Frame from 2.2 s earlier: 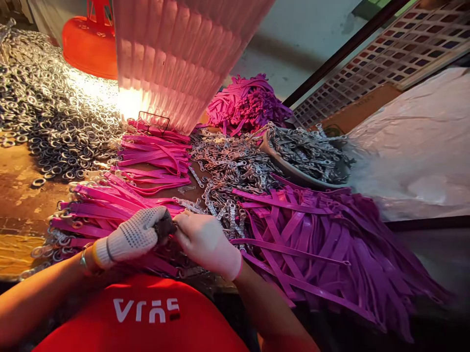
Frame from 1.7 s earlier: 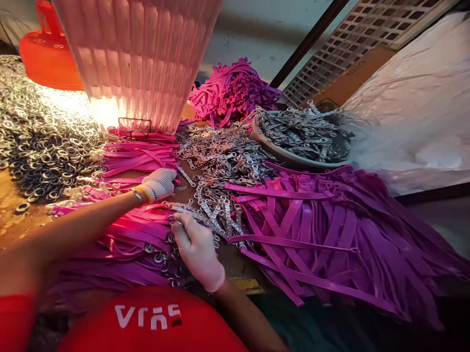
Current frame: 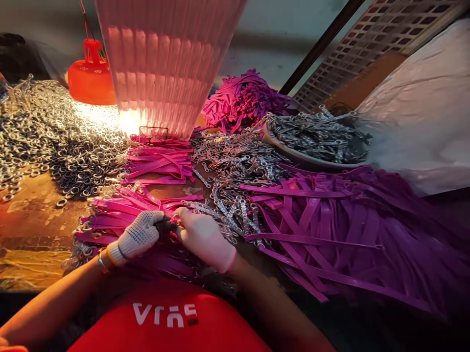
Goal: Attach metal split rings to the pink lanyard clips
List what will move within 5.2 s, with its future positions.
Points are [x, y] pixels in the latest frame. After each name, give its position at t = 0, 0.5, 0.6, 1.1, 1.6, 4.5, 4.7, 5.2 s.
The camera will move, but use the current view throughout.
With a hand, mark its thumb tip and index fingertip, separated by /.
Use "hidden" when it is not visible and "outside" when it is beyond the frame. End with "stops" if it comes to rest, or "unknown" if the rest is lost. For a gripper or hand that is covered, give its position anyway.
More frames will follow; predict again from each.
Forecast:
pink lanyard strap: [143, 203] [157, 218] [146, 211] hidden hidden hidden hidden hidden
pink lanyard strap: hidden hidden hidden hidden hidden [153, 200] [146, 200] [165, 212]
metal lanyard clip: [175, 222] [181, 223] [191, 228] hidden hidden hidden hidden hidden
metal lanyard clip: hidden hidden hidden [238, 204] [178, 212] [176, 206] [176, 211] [197, 222]
right hand: [178, 227]/[178, 218] [174, 227]/[186, 226] [182, 233]/[194, 233] [240, 205]/[239, 202] [182, 221]/[176, 207] [181, 212]/[177, 201] [179, 219]/[179, 213] [190, 227]/[193, 222]

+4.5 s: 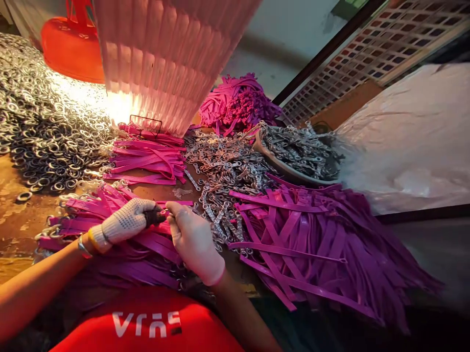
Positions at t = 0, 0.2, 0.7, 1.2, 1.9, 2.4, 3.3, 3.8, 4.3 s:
pink lanyard strap: [140, 203] [131, 203] [152, 216] hidden hidden hidden hidden hidden hidden
pink lanyard strap: hidden hidden hidden hidden hidden hidden [148, 178] [147, 186] [136, 209]
metal lanyard clip: [164, 212] [164, 217] [186, 230] hidden hidden hidden hidden hidden hidden
metal lanyard clip: hidden hidden hidden [221, 206] [160, 214] [170, 224] [218, 215] [202, 208] [173, 219]
right hand: [170, 219]/[166, 207] [167, 225]/[167, 218] [178, 235]/[182, 229] [223, 207]/[222, 206] [161, 224]/[157, 211] [174, 231]/[163, 227] [222, 219]/[212, 213] [212, 215]/[204, 207] [179, 221]/[169, 213]

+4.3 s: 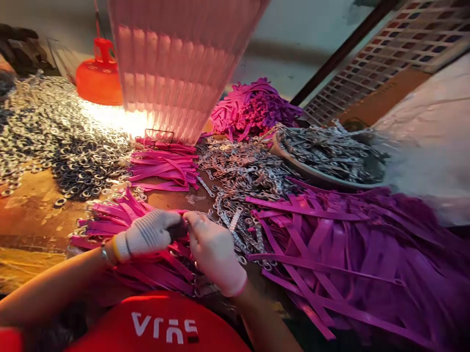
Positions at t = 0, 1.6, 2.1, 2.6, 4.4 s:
handful of metal rings: hidden [158, 228] [166, 240] [158, 245] hidden
metal lanyard clip: hidden [239, 231] [171, 221] [176, 221] [178, 211]
left hand: [183, 231]/[181, 237] [170, 206]/[182, 213] [172, 239]/[181, 210] [174, 229]/[173, 237] [171, 218]/[174, 220]
right hand: [191, 224]/[181, 217] [244, 231]/[241, 229] [173, 229]/[167, 217] [179, 221]/[179, 212] [183, 216]/[177, 209]

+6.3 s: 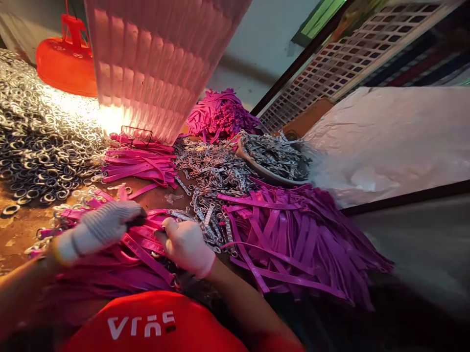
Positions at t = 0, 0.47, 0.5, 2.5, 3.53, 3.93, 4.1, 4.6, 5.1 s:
pink lanyard strap: [147, 224] [144, 252] [144, 252] [144, 252] [144, 252] [144, 252] [144, 252] hidden hidden
pink lanyard strap: hidden hidden hidden [136, 142] [133, 145] [130, 154] [120, 175] [126, 216] [123, 224]
metal lanyard clip: hidden [209, 210] [209, 210] [171, 231] [158, 229] [170, 219] [169, 213] [158, 232] [162, 233]
right hand: [159, 231]/[167, 230] [207, 210]/[211, 211] [207, 210]/[211, 210] [173, 236]/[170, 230] [159, 234]/[155, 222] [172, 226]/[164, 212] [173, 218]/[165, 209] [163, 236]/[160, 229] [166, 234]/[160, 221]

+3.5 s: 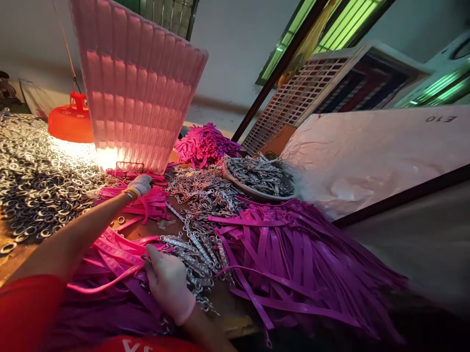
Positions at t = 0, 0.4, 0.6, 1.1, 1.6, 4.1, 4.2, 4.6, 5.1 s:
pink lanyard strap: [128, 178] [125, 186] [114, 206] [116, 245] [113, 253] hidden hidden hidden hidden
metal lanyard clip: [147, 256] [157, 245] [155, 239] [146, 259] [150, 261] hidden hidden hidden hidden
metal lanyard clip: hidden hidden hidden hidden hidden [139, 259] [140, 255] [151, 248] [164, 242]
left hand: [158, 187]/[155, 184] [157, 190]/[155, 191] [139, 203]/[144, 206] [142, 261]/[139, 270] [142, 273]/[147, 276] unknown
right hand: [147, 262]/[144, 250] [159, 252]/[152, 238] [159, 244]/[152, 235] [150, 264]/[149, 256] [152, 261]/[148, 248] [146, 261]/[138, 252] [148, 260]/[142, 251] [152, 256]/[153, 260] [169, 246]/[166, 250]

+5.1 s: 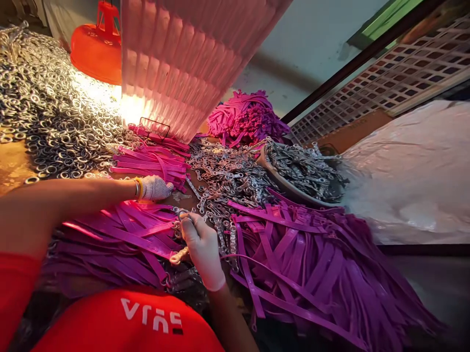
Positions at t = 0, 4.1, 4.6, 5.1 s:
handful of metal rings: hidden [136, 238] [131, 239] [125, 240]
left hand: [171, 193]/[167, 193] [143, 221]/[151, 216] [149, 232]/[159, 226] [138, 221]/[152, 219]
right hand: [186, 218]/[179, 220] [151, 227]/[144, 216] [157, 230]/[153, 216] unknown

